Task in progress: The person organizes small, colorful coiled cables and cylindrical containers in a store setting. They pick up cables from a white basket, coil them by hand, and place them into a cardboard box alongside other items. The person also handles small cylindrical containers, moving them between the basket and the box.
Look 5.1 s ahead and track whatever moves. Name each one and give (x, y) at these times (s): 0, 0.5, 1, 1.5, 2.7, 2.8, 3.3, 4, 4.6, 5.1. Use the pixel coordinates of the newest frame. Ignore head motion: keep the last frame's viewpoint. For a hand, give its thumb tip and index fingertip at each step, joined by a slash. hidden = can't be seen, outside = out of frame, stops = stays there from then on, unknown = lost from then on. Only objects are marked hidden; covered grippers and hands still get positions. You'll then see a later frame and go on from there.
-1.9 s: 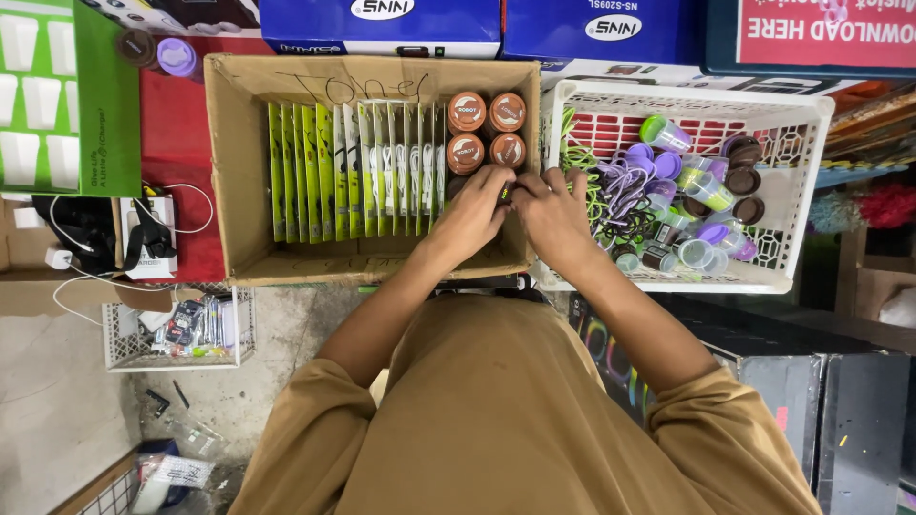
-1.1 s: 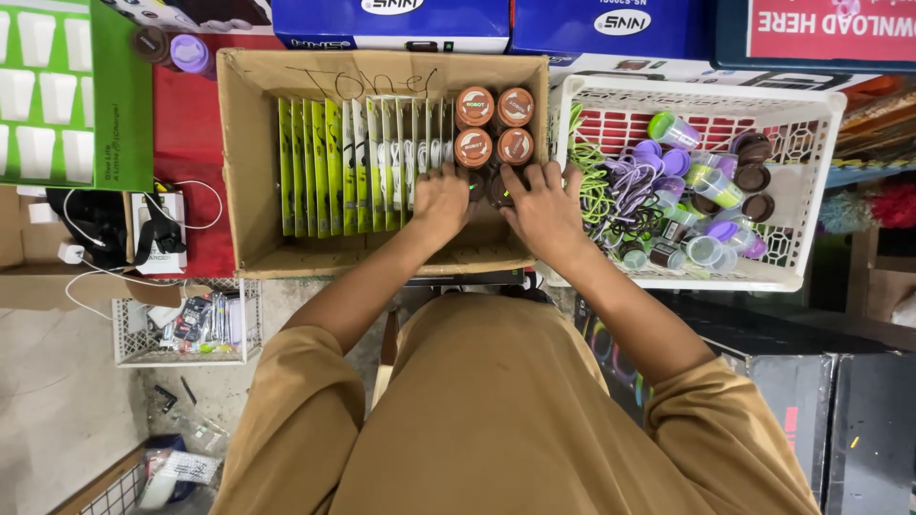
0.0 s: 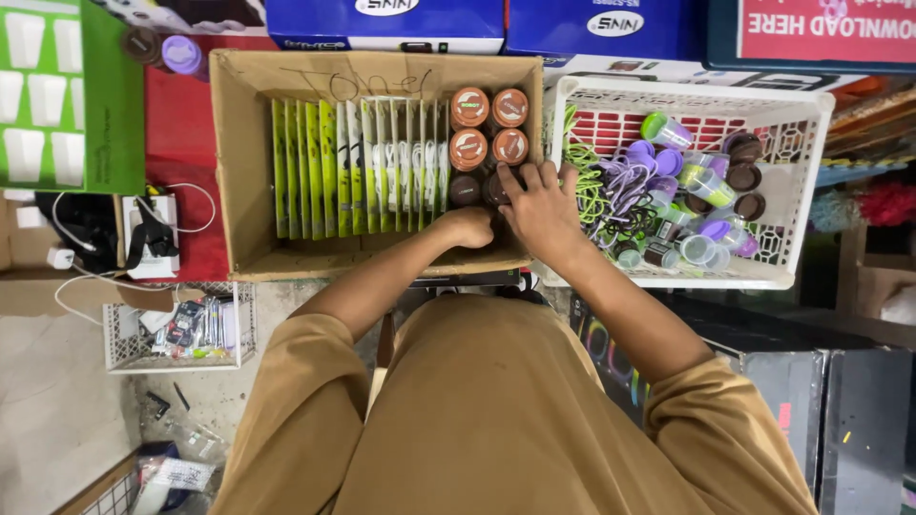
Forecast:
dark brown cable: hidden hidden hidden hidden (640, 237) (640, 237) (640, 237) (703, 165) (677, 182) (614, 179)
small container with dark brown lid: (497, 187) (498, 185) (498, 182) (501, 184) (519, 184) stops
left hand: (487, 233)/(488, 231) (497, 237)/(490, 217) (498, 241)/(495, 212) (495, 236)/(489, 208) (566, 164)/(563, 153) (558, 169)/(554, 157) (568, 167)/(562, 162) (710, 176)/(715, 160) (693, 239)/(686, 198) (617, 208)/(621, 161)
right hand: (504, 210)/(504, 165) (504, 206)/(511, 163) (503, 199)/(509, 167) (505, 203)/(511, 169) (662, 249)/(662, 227) (663, 251)/(663, 229) (678, 248)/(675, 224) (672, 201)/(693, 149) (672, 159)/(632, 152) (663, 164)/(588, 138)

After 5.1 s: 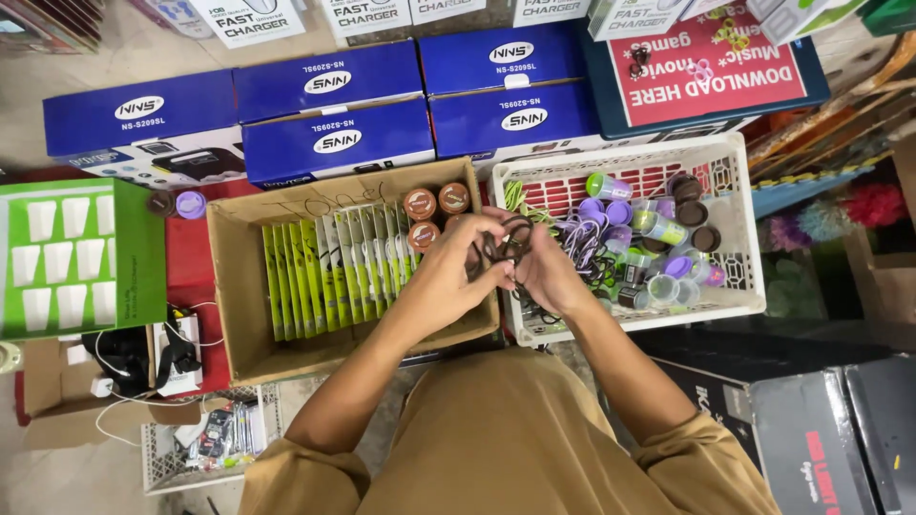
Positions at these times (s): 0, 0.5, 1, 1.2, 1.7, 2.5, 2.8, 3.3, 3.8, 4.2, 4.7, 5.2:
dark brown cable: (504, 243) (506, 252) (569, 229) (612, 217) (694, 217) (695, 210) (672, 204) (692, 167) (741, 105) (749, 117) (742, 147) (780, 110)
left hand: (507, 266)/(498, 230) (499, 272)/(507, 222) (559, 253)/(535, 196) (593, 263)/(590, 237) (659, 282)/(663, 236) (675, 243)/(670, 228) (685, 231)/(683, 200) (687, 208)/(714, 128) (639, 170)/(651, 157) (656, 173)/(659, 125) (696, 182)/(738, 113) (653, 139)/(660, 144)
right hand: (544, 223)/(489, 214) (543, 226)/(498, 235) (603, 204)/(573, 213) (639, 197)/(620, 191) (717, 206)/(709, 186) (676, 206)/(683, 198) (687, 183)/(648, 185) (648, 171)/(627, 159) (731, 91)/(705, 105) (735, 102)/(721, 112) (672, 169)/(686, 147) (758, 103)/(736, 120)

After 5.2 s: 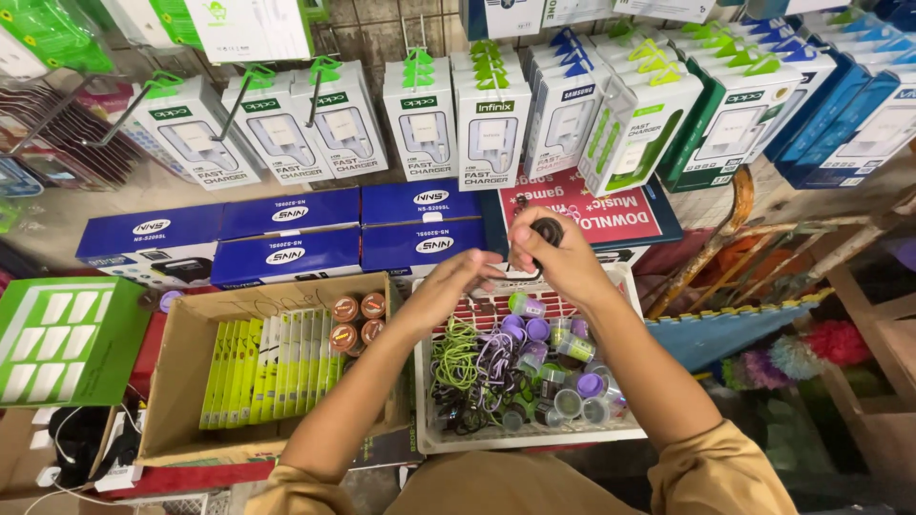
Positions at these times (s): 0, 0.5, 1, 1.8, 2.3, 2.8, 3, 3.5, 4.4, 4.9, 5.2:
dark brown cable: (544, 233) (541, 236) (531, 247) (533, 243) (520, 259) (490, 264) (460, 274) (381, 305) (375, 296) (437, 275) (490, 275)
left hand: (478, 255)/(500, 260) (493, 273)/(497, 239) (520, 294)/(519, 233) (500, 258)/(501, 233) (499, 266)/(509, 230) (468, 281)/(465, 259) (431, 290)/(439, 269) (367, 317)/(363, 293) (357, 311)/(364, 278) (438, 290)/(435, 255) (491, 288)/(485, 246)
right hand: (519, 228)/(516, 240) (526, 220)/(520, 233) (500, 257)/(506, 237) (527, 229)/(518, 237) (505, 252)/(497, 256) (505, 256)/(493, 249) (473, 271)/(466, 260) (363, 340)/(380, 284) (392, 319)/(401, 289) (437, 293)/(444, 266) (479, 297)/(470, 277)

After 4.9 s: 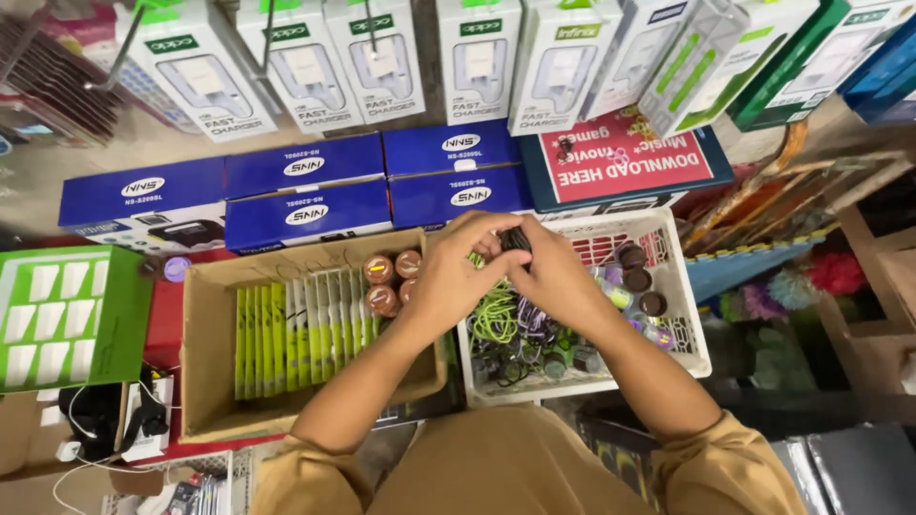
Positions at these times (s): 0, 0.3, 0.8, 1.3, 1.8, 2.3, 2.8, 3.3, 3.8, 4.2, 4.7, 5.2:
dark brown cable: (514, 242) (571, 239) (601, 224) (586, 213) (605, 202) (605, 217) (590, 215) (524, 249) (451, 279) (424, 288) (410, 283) (392, 286)
small dark rubber band: hidden hidden hidden hidden hidden hidden hidden hidden hidden (400, 300) (388, 298) (373, 302)
left hand: (524, 260)/(519, 221) (583, 255)/(577, 210) (627, 230)/(621, 204) (604, 217)/(587, 190) (565, 183)/(558, 174) (554, 175)/(547, 171) (571, 202)/(564, 200) (491, 258)/(493, 257) (416, 305)/(420, 303) (393, 313)/(401, 308) (377, 309)/(387, 294) (374, 286)/(387, 282)
right hand: (508, 260)/(513, 231) (551, 262)/(540, 241) (591, 246)/(574, 232) (581, 236)/(557, 216) (590, 202)/(596, 222) (589, 220)/(595, 235) (572, 219)/(564, 220) (503, 257)/(498, 256) (434, 296)/(431, 290) (397, 300)/(402, 295) (387, 310)/(397, 289) (355, 317)/(384, 289)

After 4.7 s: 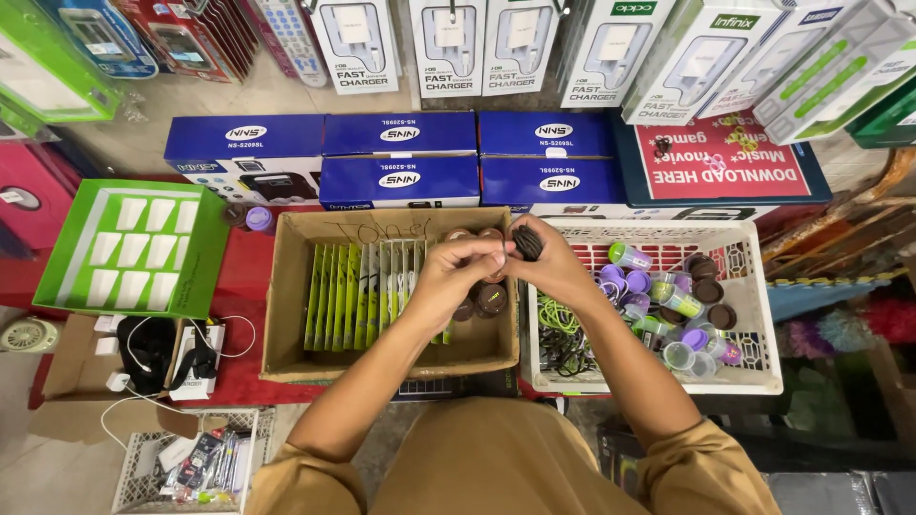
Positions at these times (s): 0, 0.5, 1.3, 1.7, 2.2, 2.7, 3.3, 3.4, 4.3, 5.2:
dark brown cable: (527, 242) (523, 237) (533, 240) (536, 242) (534, 274) (519, 287) (507, 253) (509, 255) (518, 250) (507, 290)
small dark rubber band: (505, 252) (490, 253) (503, 264) (498, 250) (517, 271) (507, 262) (495, 252) (497, 254) hidden hidden
left hand: (499, 258)/(509, 246) (488, 240)/(498, 239) (515, 288)/(517, 248) (504, 274)/(507, 224) (517, 303)/(529, 249) (515, 313)/(522, 274) (506, 272)/(502, 234) (508, 274)/(500, 238) (515, 273)/(529, 271) (482, 270)/(512, 260)
right hand: (499, 264)/(511, 246) (483, 260)/(512, 239) (501, 264)/(527, 239) (519, 248)/(505, 252) (531, 281)/(520, 292) (525, 314)/(526, 314) (530, 253)/(514, 231) (525, 254)/(514, 237) (542, 248)/(536, 232) (530, 290)/(526, 271)

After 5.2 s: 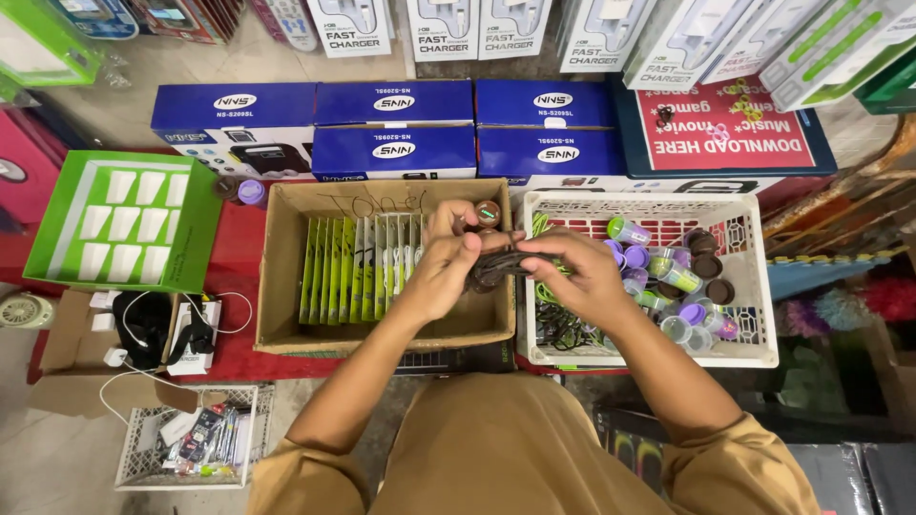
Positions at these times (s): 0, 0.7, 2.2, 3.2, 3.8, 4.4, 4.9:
dark brown cable: (504, 265) (501, 255) (502, 254) (526, 253) (602, 251) (701, 267) (760, 267)
small dark rubber band: hidden (514, 255) (505, 254) (522, 253) (600, 251) (701, 267) (758, 266)
left hand: (478, 244)/(509, 234) (500, 295)/(519, 275) (486, 259)/(495, 243) (501, 255)/(507, 241) (563, 254)/(571, 242) (682, 276)/(670, 258) (712, 253)/(713, 240)
right hand: (528, 264)/(523, 245) (524, 249)/(525, 230) (521, 265)/(518, 236) (539, 271)/(540, 232) (624, 263)/(630, 221) (723, 278)/(706, 247) (780, 274)/(776, 254)

